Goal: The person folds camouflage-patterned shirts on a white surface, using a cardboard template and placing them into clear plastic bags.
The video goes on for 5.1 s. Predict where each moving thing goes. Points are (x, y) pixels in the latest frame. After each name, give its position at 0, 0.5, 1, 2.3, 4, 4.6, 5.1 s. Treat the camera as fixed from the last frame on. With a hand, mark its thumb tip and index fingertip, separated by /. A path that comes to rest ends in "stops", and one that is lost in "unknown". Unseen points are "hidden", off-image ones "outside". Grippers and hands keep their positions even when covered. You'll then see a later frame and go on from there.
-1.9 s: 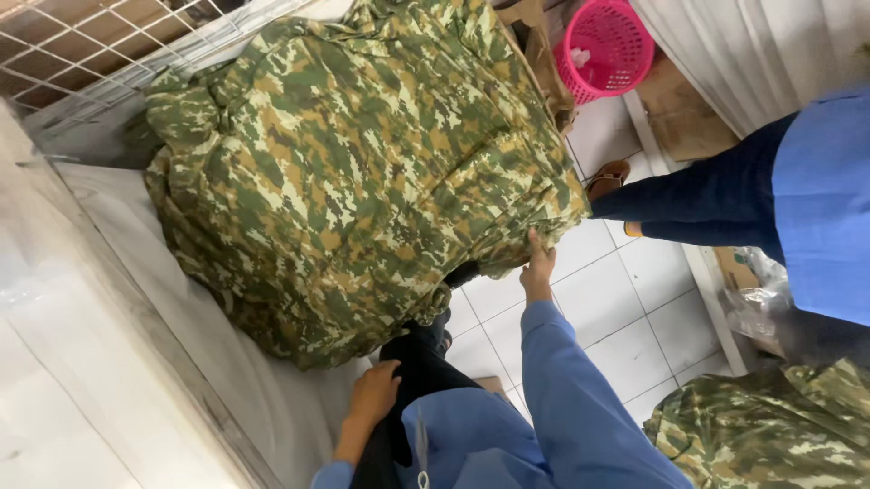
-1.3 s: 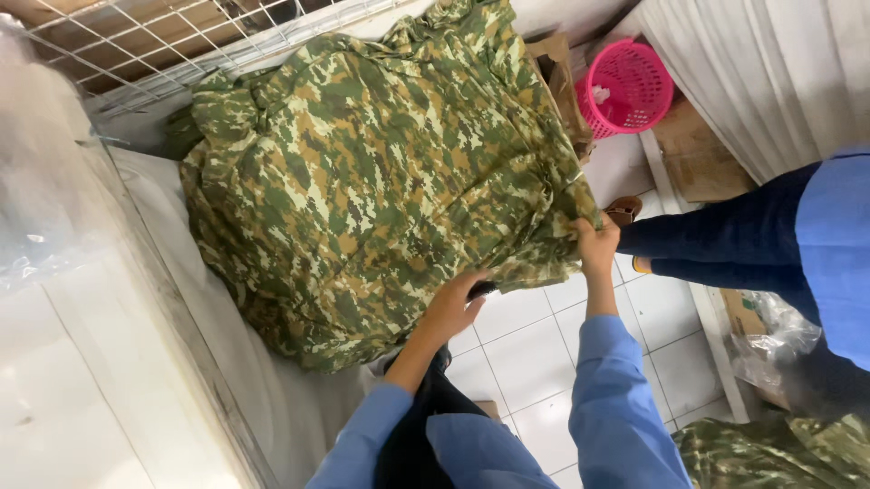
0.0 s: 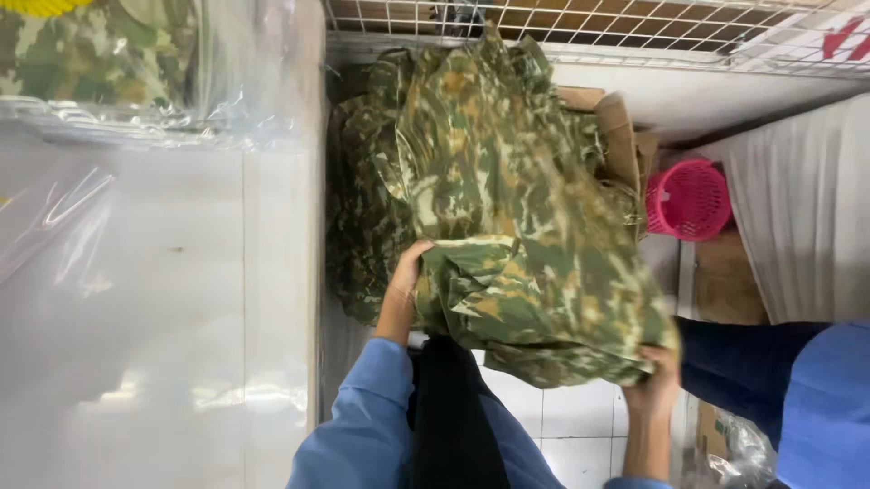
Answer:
bunch of camouflage shirts: (523, 217) (556, 182) (554, 207) (578, 201) (658, 151) (828, 248) (723, 258)
left hand: (448, 241)/(449, 227) (508, 252)/(493, 256) (513, 249)/(496, 259) (545, 265)/(539, 266) (822, 330)/(850, 284) (704, 289)/(697, 270) (599, 267)/(559, 247)
right hand: (656, 346)/(663, 342) (501, 273)/(551, 231) (564, 269)/(591, 274) (568, 265)/(596, 262) unknown

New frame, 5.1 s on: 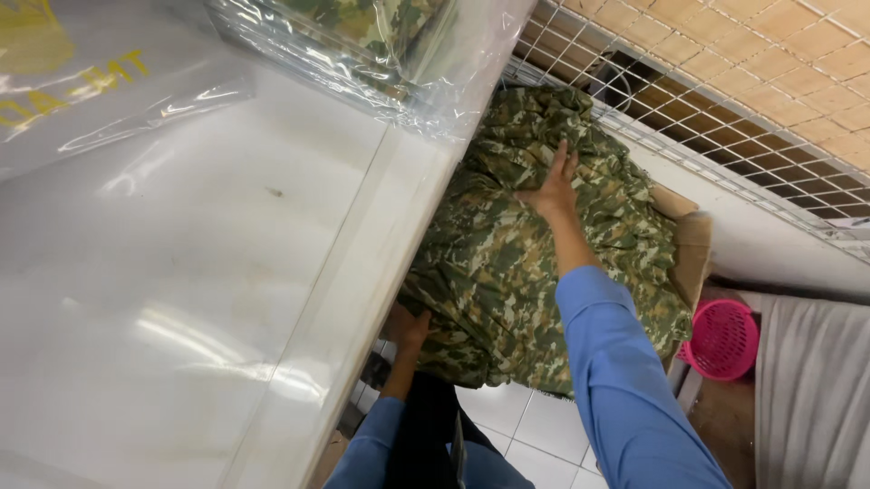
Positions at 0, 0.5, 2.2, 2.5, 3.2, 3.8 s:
bunch of camouflage shirts: (544, 251) (552, 187) stops
camouflage T-shirt: (544, 251) (540, 217) (467, 272) outside (149, 450) (99, 408)
left hand: (432, 304)/(388, 292) (425, 299)/(407, 282) outside outside outside outside
right hand: (521, 198)/(563, 148) (541, 126)/(547, 101) (542, 117)/(533, 73) outside (231, 275)/(236, 261) (139, 228)/(133, 184)

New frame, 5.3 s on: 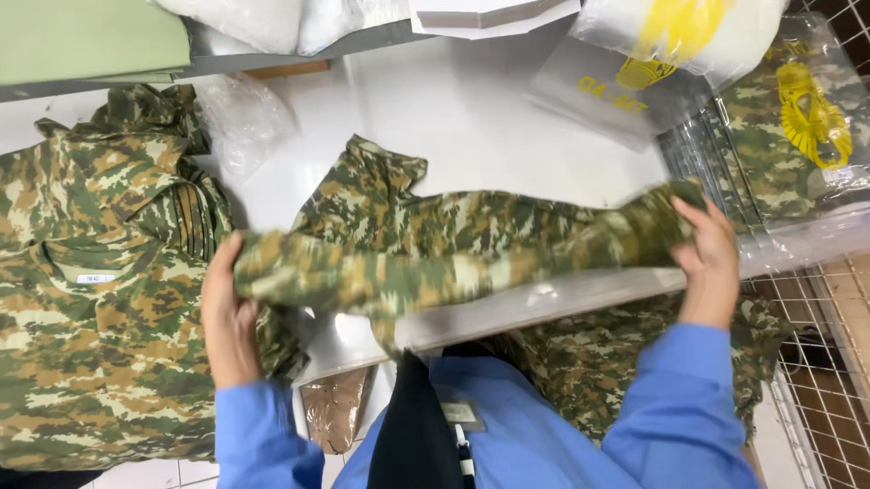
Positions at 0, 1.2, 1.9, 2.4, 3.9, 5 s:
camouflage T-shirt: (462, 251) (466, 192) (460, 197) (485, 194) stops
left hand: (232, 245)/(237, 247) (315, 304)/(309, 310) (403, 275)/(372, 247) (470, 285)/(463, 248) (397, 253)/(368, 226) (425, 206)/(417, 184)
right hand: (689, 209)/(700, 193) (653, 238)/(670, 243) (606, 174)/(616, 163) (563, 163)/(570, 146) (484, 13)/outside outside/(482, 2)

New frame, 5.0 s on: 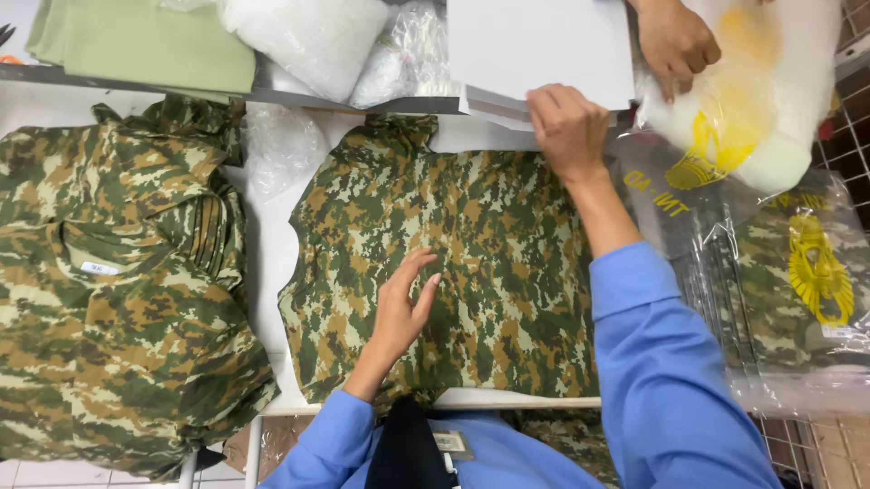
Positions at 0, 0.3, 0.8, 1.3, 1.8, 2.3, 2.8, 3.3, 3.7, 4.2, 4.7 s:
camouflage T-shirt: (455, 272) (455, 272) (455, 272) (455, 272) (455, 272) (455, 272) (455, 272) (455, 272) (455, 272) (455, 272) (481, 268)
white cardboard sheet: (541, 34) (475, 100) (429, 275) (418, 294) (418, 293) (419, 276) (390, 262) (391, 265) (383, 271) (386, 265) (395, 260)
left hand: (441, 284)/(438, 261) (465, 266)/(427, 219) (333, 308)/(325, 314) (319, 323)/(306, 303) (320, 317)/(308, 302) (287, 323)/(275, 308) (284, 331)/(280, 328) (289, 327)/(291, 327) (289, 328)/(290, 332) (291, 333)/(291, 336) (343, 305)/(345, 306)
right hand: (537, 101)/(535, 118) (415, 225)/(421, 218) (516, 261)/(520, 253) (499, 296)/(505, 292) (496, 280)/(507, 266) (499, 277)/(505, 266) (472, 261)/(478, 250) (473, 270)/(481, 257) (462, 270)/(481, 255) (461, 277)/(484, 260) (400, 391)/(401, 384)

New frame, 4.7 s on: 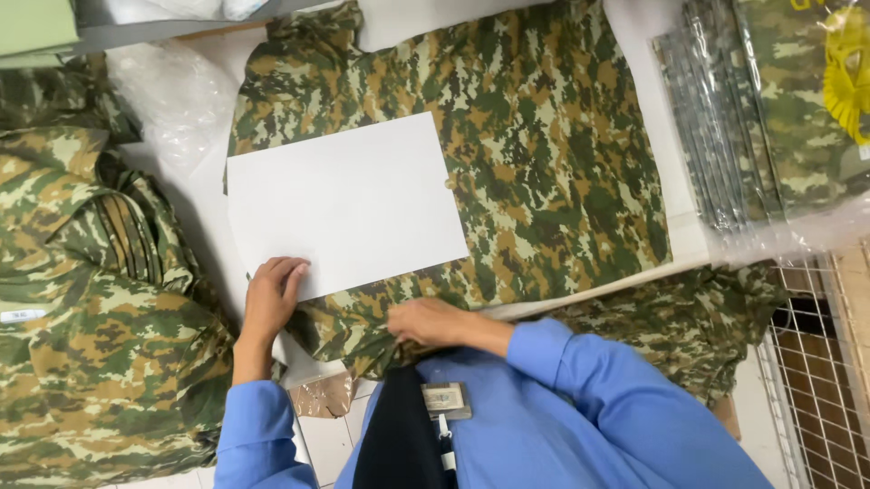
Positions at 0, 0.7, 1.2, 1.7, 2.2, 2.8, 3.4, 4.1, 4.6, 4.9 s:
camouflage T-shirt: (455, 177) (457, 161) (441, 161) (446, 170) (452, 178) (455, 192) (458, 196) (452, 195) (451, 189) (462, 194)
white cardboard sheet: (347, 206) (334, 196) (333, 192) (330, 194) (340, 186) (325, 223) (318, 225) (333, 226) (330, 227) (321, 232)
left hand: (304, 274)/(308, 273) (280, 266)/(284, 274) (281, 264)/(284, 282) (286, 259)/(278, 265) (299, 49)/(278, 58) (263, 278)/(266, 276) (282, 245)/(284, 249) (269, 238)/(276, 243) (278, 240)/(277, 242) (269, 241)/(272, 243)
right hand: (396, 341)/(395, 333) (671, 202)/(679, 190) (652, 157)/(655, 169) (607, 146)/(614, 147) (576, 21)/outside (554, 147)/(545, 134) (296, 248)/(292, 237) (295, 270)/(281, 247) (290, 204)/(282, 193) (286, 173)/(277, 162)

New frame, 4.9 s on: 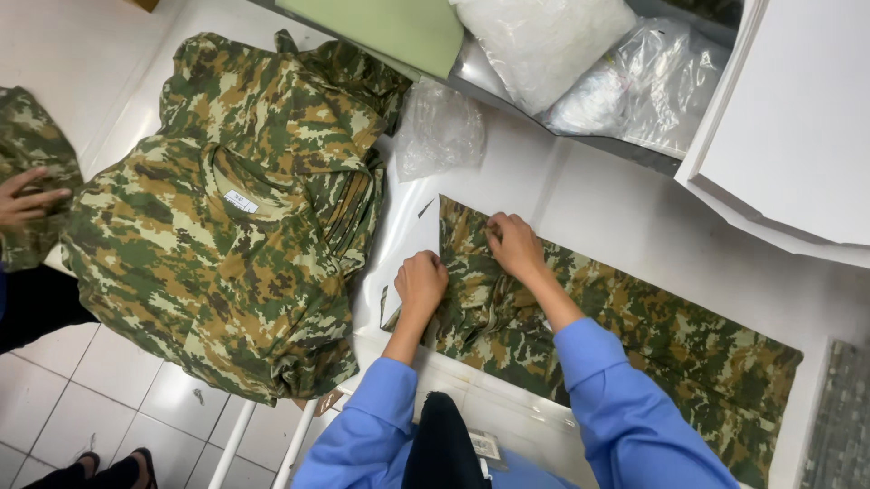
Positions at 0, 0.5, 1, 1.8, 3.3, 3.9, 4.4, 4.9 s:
camouflage T-shirt: (598, 346) (594, 329) (582, 333) (575, 334) (614, 353) (610, 352) (642, 372) (560, 325)
white cardboard sheet: (469, 292) (460, 291) (460, 289) (464, 301) (556, 339) (556, 339) (556, 339) (515, 311)
small clear plastic clip: hidden hidden (446, 235) (427, 275) (503, 301) (503, 301) (503, 301) hidden
left hand: (440, 280)/(440, 281) (439, 280)/(438, 278) (439, 283)/(431, 268) (441, 286)/(427, 273) (560, 333)/(563, 329) (570, 359)/(573, 347) (610, 366)/(621, 363) (431, 317)/(427, 302)
right hand: (491, 241)/(490, 228) (445, 145)/(438, 140) (453, 239)/(452, 230) (441, 268)/(435, 271) (793, 425)/(786, 418) (802, 428)/(811, 437) outside (490, 289)/(512, 260)

